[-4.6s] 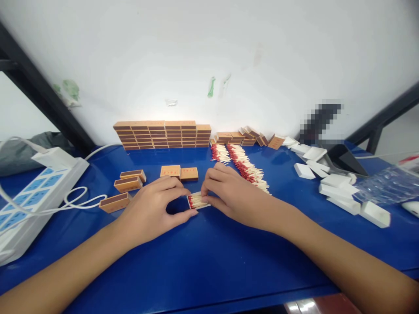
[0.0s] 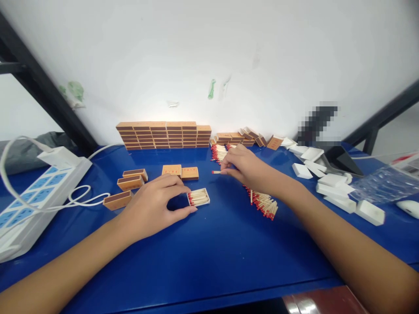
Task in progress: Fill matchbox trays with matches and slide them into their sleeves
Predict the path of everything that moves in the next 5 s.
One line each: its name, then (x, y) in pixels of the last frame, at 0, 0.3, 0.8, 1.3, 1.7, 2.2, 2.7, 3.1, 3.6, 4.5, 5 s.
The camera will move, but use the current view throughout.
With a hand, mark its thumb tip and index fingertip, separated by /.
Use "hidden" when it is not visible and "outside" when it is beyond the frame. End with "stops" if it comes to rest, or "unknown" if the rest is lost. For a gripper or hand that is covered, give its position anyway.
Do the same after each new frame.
small bunch of red-tipped matches: (219, 173) (198, 195) (198, 199) hidden hidden hidden hidden hidden hidden hidden hidden
small bunch of red-tipped matches: hidden hidden hidden hidden hidden hidden hidden (224, 163) (224, 166) (197, 195) (197, 197)
right hand: (223, 169)/(225, 174) (204, 191)/(205, 196) (201, 198)/(200, 200) (199, 200)/(194, 205) (203, 199)/(193, 208) (203, 204)/(191, 215) (215, 179)/(205, 183) (229, 164)/(228, 165) (228, 164)/(229, 167) (202, 194)/(202, 199) (199, 194)/(201, 195)

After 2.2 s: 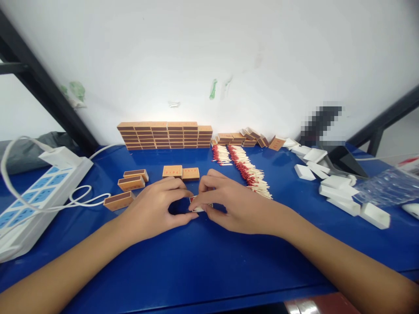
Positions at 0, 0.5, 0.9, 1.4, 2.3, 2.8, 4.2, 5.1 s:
white matchbox tray: (200, 205) (201, 204) (201, 204) (201, 204) (198, 198) (198, 199) (200, 196) (199, 190)
brown matchbox sleeve: (119, 201) (119, 201) (119, 201) (119, 201) (119, 201) (119, 201) (122, 200) (179, 198)
small bunch of red-tipped matches: hidden hidden (225, 164) (226, 167) (198, 196) (198, 198) hidden hidden
left hand: (195, 211)/(194, 204) (194, 212)/(196, 200) (194, 211)/(195, 198) (194, 212)/(195, 199) (193, 205)/(192, 197) (193, 206)/(193, 196) (123, 204)/(116, 192) (186, 208)/(183, 196)
right hand: (204, 206)/(192, 217) (216, 180)/(205, 184) (230, 165)/(229, 166) (229, 165)/(230, 168) (203, 195)/(203, 200) (199, 196)/(201, 196) (206, 205)/(207, 194) (203, 200)/(205, 188)

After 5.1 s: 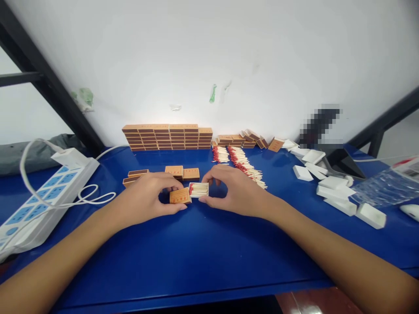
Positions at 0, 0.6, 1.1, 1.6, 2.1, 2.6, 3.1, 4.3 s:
white matchbox tray: (198, 189) (197, 189) (204, 210) (199, 197) (202, 170) hidden hidden hidden
brown matchbox sleeve: (180, 196) (183, 189) (197, 206) (192, 197) (194, 170) (189, 171) stops
brown matchbox sleeve: (130, 182) (130, 182) (130, 182) (130, 182) (133, 181) (136, 180) (138, 180) hidden
left hand: (186, 205)/(183, 195) (186, 198)/(188, 178) (191, 209)/(206, 190) (191, 203)/(206, 178) (168, 181)/(162, 157) (145, 183)/(144, 167) (142, 179)/(148, 163) (167, 199)/(173, 194)
right hand: (202, 199)/(204, 187) (199, 204)/(200, 185) (193, 235)/(198, 191) (191, 217)/(191, 190) (201, 176)/(201, 165) (204, 173)/(204, 165) (228, 163)/(227, 161) unknown

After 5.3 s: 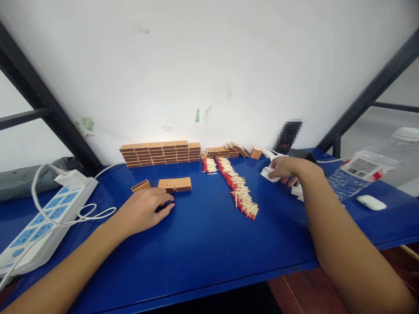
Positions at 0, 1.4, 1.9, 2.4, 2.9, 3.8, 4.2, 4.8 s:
white matchbox tray: hidden (188, 203) (180, 212) (184, 215) (186, 210) (185, 207) (186, 202) (186, 202)
white matchbox tray: (270, 174) (218, 185) (220, 189) stops
small bunch of red-tipped matches: hidden hidden hidden hidden hidden (211, 176) (202, 184) hidden
left hand: (172, 203)/(175, 204) (185, 219)/(188, 214) (187, 223)/(184, 219) (188, 225)/(188, 212) (185, 216)/(189, 208) (184, 216)/(183, 200) (182, 210)/(178, 203) (182, 207)/(178, 203)
right hand: (268, 176)/(270, 170) (215, 178)/(212, 182) (215, 176)/(216, 175) (214, 175)/(215, 174) (214, 172)/(215, 173) (212, 176)/(214, 177) (202, 182)/(206, 185) (192, 192)/(194, 195)

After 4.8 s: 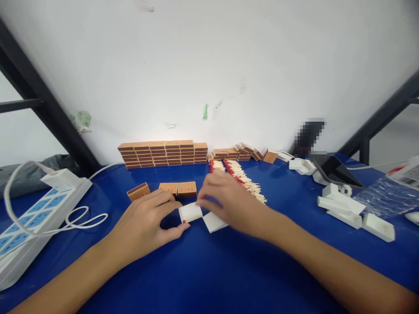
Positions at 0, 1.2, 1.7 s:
right hand: (198, 200)/(200, 203) (223, 179)/(226, 181) (224, 178)/(227, 182)

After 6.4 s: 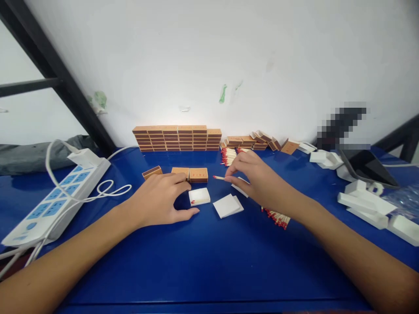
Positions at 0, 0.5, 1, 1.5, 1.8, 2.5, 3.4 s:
small bunch of red-tipped matches: (221, 178) (205, 196) (203, 197) (202, 197) stops
left hand: (196, 209)/(188, 194) (199, 204)/(195, 194) (197, 201)/(193, 191) (196, 201)/(193, 191) (196, 201)/(192, 191) (195, 201)/(191, 190) (195, 198)/(191, 189)
right hand: (227, 176)/(229, 181) (215, 188)/(216, 195) (233, 170)/(233, 173) (237, 167)/(238, 172) (236, 168)/(236, 169) (236, 168)/(235, 169) (238, 169)/(241, 173)

